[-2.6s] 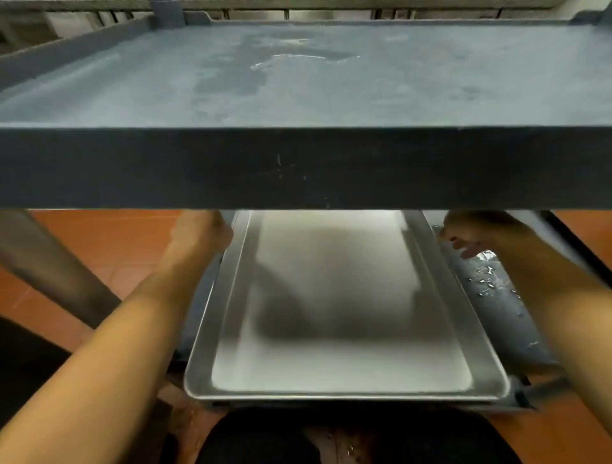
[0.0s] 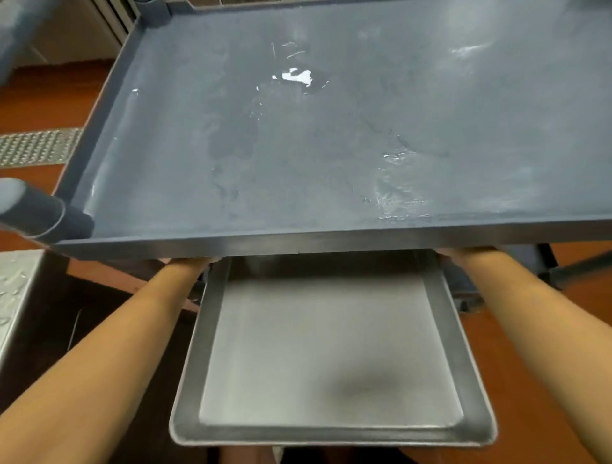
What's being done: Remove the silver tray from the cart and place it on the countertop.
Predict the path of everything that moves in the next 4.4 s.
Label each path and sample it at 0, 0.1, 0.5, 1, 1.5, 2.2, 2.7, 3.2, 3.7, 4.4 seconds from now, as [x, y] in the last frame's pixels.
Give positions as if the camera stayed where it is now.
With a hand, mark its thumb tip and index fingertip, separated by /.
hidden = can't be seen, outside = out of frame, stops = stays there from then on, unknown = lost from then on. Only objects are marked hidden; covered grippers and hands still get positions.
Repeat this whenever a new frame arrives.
silver tray: hidden [330, 294] [366, 423] outside hidden hidden hidden hidden outside outside

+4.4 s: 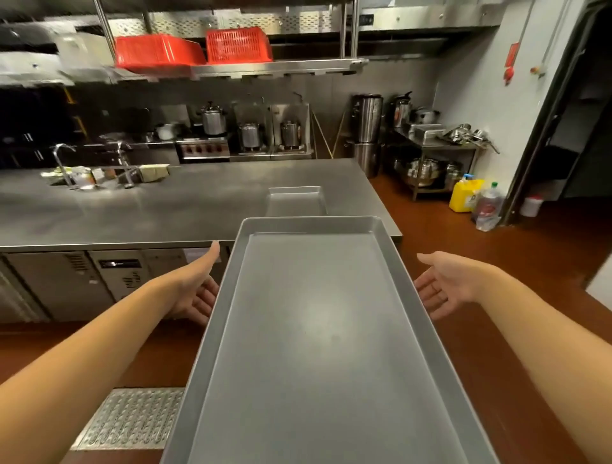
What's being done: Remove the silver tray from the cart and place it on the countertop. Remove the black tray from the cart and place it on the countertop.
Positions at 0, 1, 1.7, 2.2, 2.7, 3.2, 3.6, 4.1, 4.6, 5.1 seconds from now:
silver tray: [318, 308] [281, 182] [291, 195] [291, 197] [293, 203] [294, 205] [294, 203] [294, 189] [294, 189] hidden
left hand: [226, 244]/[221, 299] [241, 165]/[241, 190] [252, 203]/[256, 202] [257, 200]/[259, 196] [259, 203]/[261, 203] [260, 205]/[260, 207] [263, 202]/[260, 204] [259, 163]/[256, 166] [212, 137]/[202, 139] [166, 184]/[139, 193]
right hand: [414, 260]/[413, 292] [327, 175]/[326, 190] [322, 193]/[324, 196] [324, 199]/[323, 199] [326, 201]/[325, 202] [327, 201]/[325, 200] [321, 196]/[326, 198] [300, 166]/[301, 167] [254, 134]/[244, 139] [194, 167]/[169, 178]

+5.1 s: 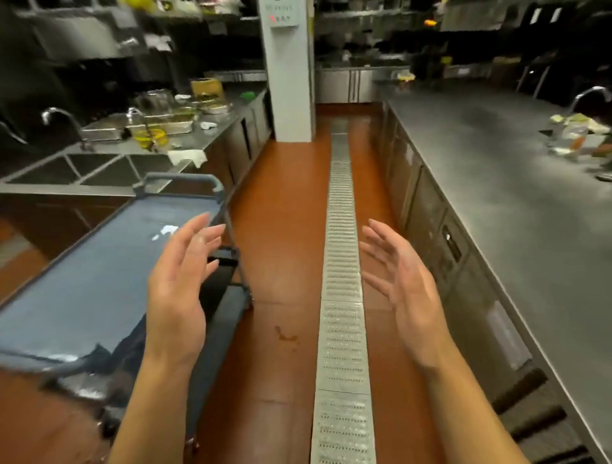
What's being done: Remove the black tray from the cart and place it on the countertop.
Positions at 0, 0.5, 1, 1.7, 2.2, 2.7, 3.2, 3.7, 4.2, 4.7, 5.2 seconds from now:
left hand: [199, 234]/[211, 212] outside unknown
right hand: [398, 244]/[372, 220] outside outside outside outside outside outside outside [25, 195]/[43, 201] [66, 255]/[76, 255] [111, 294]/[112, 309]

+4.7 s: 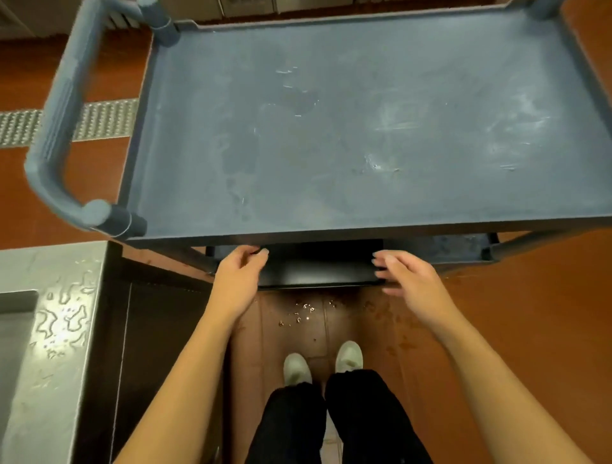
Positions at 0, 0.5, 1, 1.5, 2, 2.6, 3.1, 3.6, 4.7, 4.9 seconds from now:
black tray: [320, 253] [320, 253] [320, 253] [311, 205] [311, 205] [311, 205] [315, 216] [325, 270] outside outside
left hand: [264, 251]/[265, 248] [250, 229]/[243, 228] [255, 203]/[255, 207] [254, 188]/[257, 199] [250, 176]/[253, 193] [254, 173]/[254, 186] [251, 181]/[254, 195] [241, 220]/[260, 232] outside unknown
right hand: [390, 256]/[375, 252] [381, 215]/[394, 210] [375, 202]/[371, 207] [371, 190]/[369, 199] [368, 181]/[370, 190] [370, 174]/[365, 183] [383, 176]/[373, 189] [409, 218]/[396, 229] outside unknown

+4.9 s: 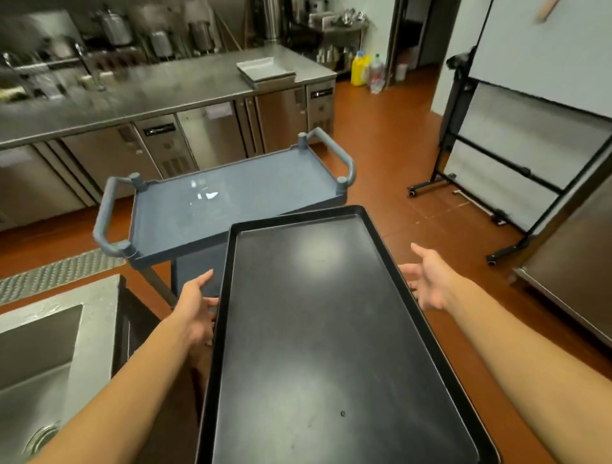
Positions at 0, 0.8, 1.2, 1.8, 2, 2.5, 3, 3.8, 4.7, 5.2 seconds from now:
black tray: [320, 320] [535, 254] [545, 219] [503, 135] [495, 121] [468, 79] [406, 67] [347, 57] [294, 53] [277, 55]
left hand: [221, 268]/[242, 299] [417, 161]/[436, 215] [443, 134]/[444, 188] [436, 65]/[437, 107] [438, 56]/[434, 101] [417, 40]/[414, 76] [364, 36]/[361, 64] [310, 37]/[312, 59] [267, 37]/[269, 49] [252, 54]/[254, 51]
right hand: [409, 244]/[389, 271] outside outside outside/[599, 116] [608, 75]/[580, 102] [541, 38]/[525, 61] [451, 34]/[443, 52] [370, 35]/[369, 42] [312, 39]/[312, 45] [297, 43]/[295, 44]

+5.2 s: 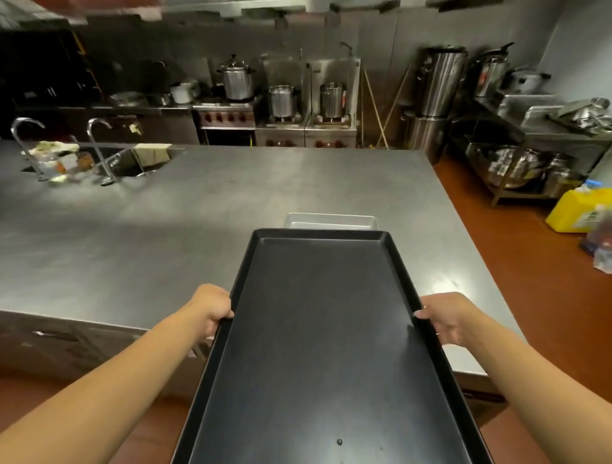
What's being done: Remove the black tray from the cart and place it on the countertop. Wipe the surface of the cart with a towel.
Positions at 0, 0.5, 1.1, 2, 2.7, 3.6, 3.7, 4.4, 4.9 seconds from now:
black tray: [325, 327] [314, 268] [321, 269] [328, 271] [328, 274] [327, 225] [327, 225] hidden hidden
left hand: [222, 321]/[234, 313] [244, 248]/[247, 247] [261, 246]/[263, 247] [270, 250]/[272, 251] [272, 257]/[274, 258] [268, 156]/[266, 162] [260, 150]/[257, 154] unknown
right hand: [420, 317]/[412, 314] [382, 261]/[381, 262] [378, 258]/[378, 255] [383, 260]/[383, 256] [382, 258]/[381, 254] [354, 163]/[351, 170] [348, 153]/[340, 157] outside unknown

